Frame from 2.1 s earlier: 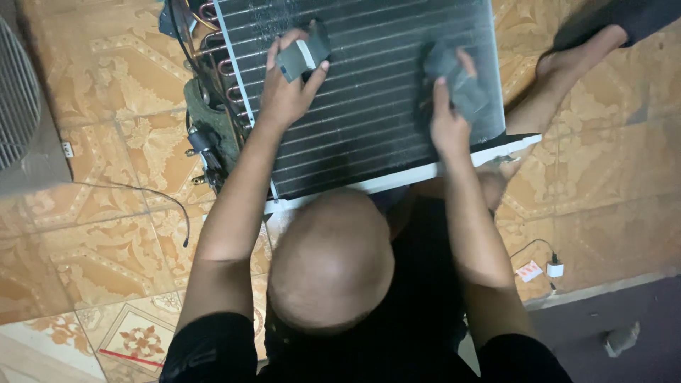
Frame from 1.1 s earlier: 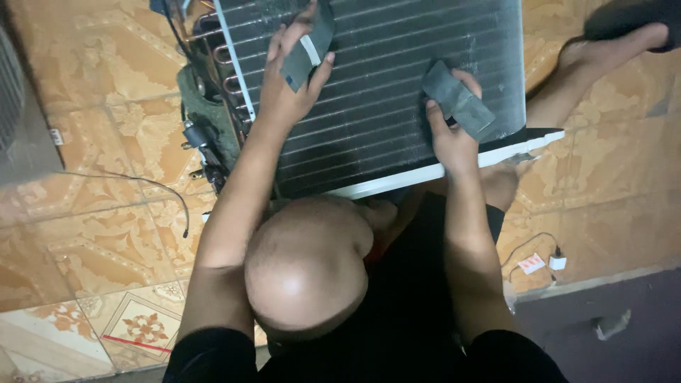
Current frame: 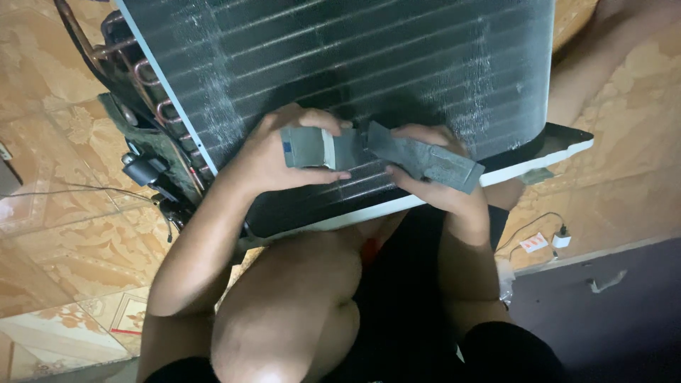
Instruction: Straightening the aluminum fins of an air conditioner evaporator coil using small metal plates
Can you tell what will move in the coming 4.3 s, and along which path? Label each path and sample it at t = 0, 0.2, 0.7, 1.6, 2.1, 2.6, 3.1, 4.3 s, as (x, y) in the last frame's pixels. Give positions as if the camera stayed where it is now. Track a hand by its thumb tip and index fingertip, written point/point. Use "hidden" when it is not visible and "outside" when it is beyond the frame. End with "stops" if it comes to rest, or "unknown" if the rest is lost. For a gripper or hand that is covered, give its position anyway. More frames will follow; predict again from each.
gray metal plate with white band and blue mark: (322, 149) (326, 150) (343, 175) (340, 177) (336, 177) (340, 181) (338, 178) (324, 134)
plain gray creased metal plate: (425, 157) (436, 158) (425, 159) (426, 159) (433, 161) (432, 161) (430, 162) (481, 151)
left hand: (342, 175)/(338, 131) (345, 178)/(341, 134) (359, 198)/(358, 163) (357, 203)/(367, 160) (351, 193)/(343, 181) (356, 198)/(345, 185) (357, 197)/(344, 184) (349, 147)/(327, 136)
right hand: (389, 168)/(397, 136) (397, 164)/(403, 141) (396, 165)/(398, 143) (396, 165)/(400, 142) (401, 165)/(403, 146) (399, 163)/(398, 144) (399, 164)/(397, 146) (442, 143)/(456, 121)

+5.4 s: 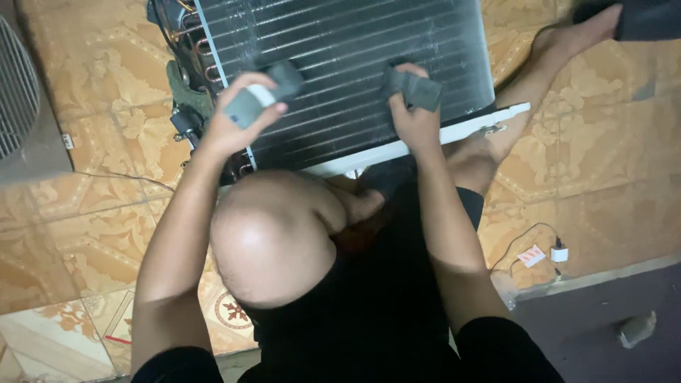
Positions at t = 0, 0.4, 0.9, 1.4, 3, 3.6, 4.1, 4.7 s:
gray metal plate with white band and blue mark: (263, 95) (236, 146) (225, 149) (146, 221) (89, 253) (243, 145) (241, 132) (246, 140)
plain gray creased metal plate: (414, 88) (414, 95) (400, 113) (396, 100) (392, 86) (375, 103) (371, 109) (387, 126)
left hand: (285, 114)/(277, 96) (253, 158)/(241, 140) (240, 163)/(230, 147) (192, 233)/(184, 221) (59, 282)/(53, 278) (267, 160)/(255, 159) (263, 140)/(251, 135) (267, 150)/(257, 142)
right hand: (397, 96)/(398, 72) (397, 97)/(397, 74) (395, 105)/(393, 87) (392, 91)/(386, 76) (391, 80)/(383, 64) (367, 88)/(363, 72) (363, 95)/(358, 81) (371, 107)/(369, 101)

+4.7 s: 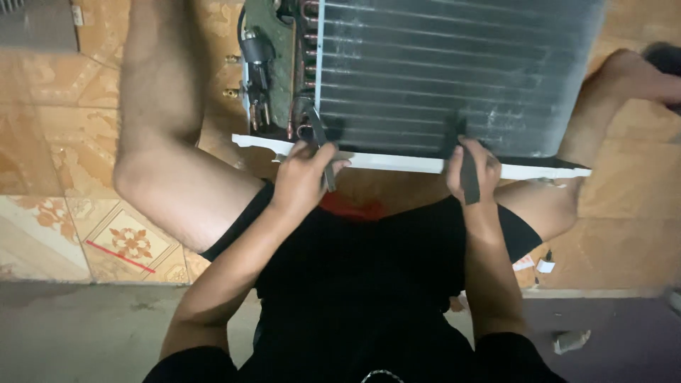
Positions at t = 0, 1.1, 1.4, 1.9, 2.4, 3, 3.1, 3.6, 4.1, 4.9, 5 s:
gray metal plate with white band and blue mark: (322, 147) (271, 148) (280, 155) (268, 160) (295, 149) (296, 150) (297, 149) (301, 150) (299, 156) (304, 174) (303, 176)
plain gray creased metal plate: (468, 170) (429, 176) (430, 185) (435, 161) (380, 165) (364, 157) (362, 156) (363, 156) (384, 156) (397, 166) (393, 167)
left hand: (343, 164)/(334, 153) (299, 145)/(274, 144) (306, 160)/(281, 157) (294, 155)/(271, 150) (299, 144)/(309, 144) (308, 144)/(308, 149) (308, 145)/(308, 148) (311, 146)/(313, 149) (312, 156)/(312, 159) (316, 175)/(317, 167) (318, 178)/(317, 170)
right hand: (457, 145)/(457, 137) (429, 151)/(428, 132) (421, 163)/(416, 146) (423, 143)/(417, 125) (346, 158)/(351, 139) (339, 148)/(344, 127) (338, 147)/(342, 127) (335, 145)/(339, 127) (358, 148)/(362, 135) (375, 163)/(385, 150) (372, 167)/(382, 152)

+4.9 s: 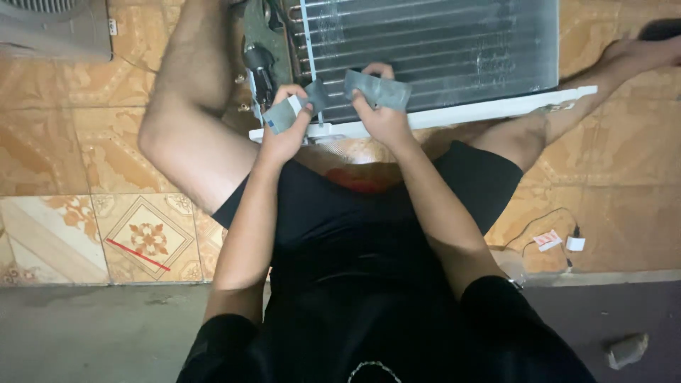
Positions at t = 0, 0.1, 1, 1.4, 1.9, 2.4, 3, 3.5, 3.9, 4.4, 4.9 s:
plain gray creased metal plate: (378, 90) (374, 92) (367, 95) (370, 91) (367, 99) (368, 99) (367, 104) (372, 98) (369, 103) (382, 92) (367, 102)
right hand: (358, 93)/(364, 72) (356, 97)/(361, 74) (356, 105)/(355, 67) (356, 105)/(356, 66) (352, 112)/(349, 83) (353, 111)/(352, 75) (354, 114)/(348, 83) (361, 106)/(357, 78) (356, 113)/(350, 86) (367, 99)/(363, 73) (353, 111)/(348, 84)

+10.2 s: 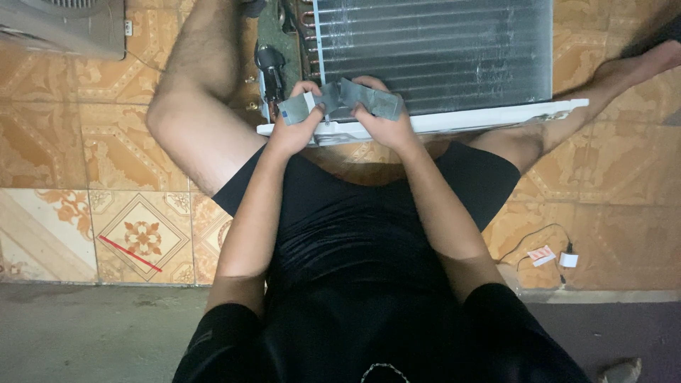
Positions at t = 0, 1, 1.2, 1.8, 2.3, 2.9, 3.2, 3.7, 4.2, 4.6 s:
right hand: (355, 109)/(353, 82) (358, 102)/(352, 81) (357, 104)/(351, 81) (362, 101)/(353, 81) (367, 97)/(360, 76) (363, 102)/(358, 83) stops

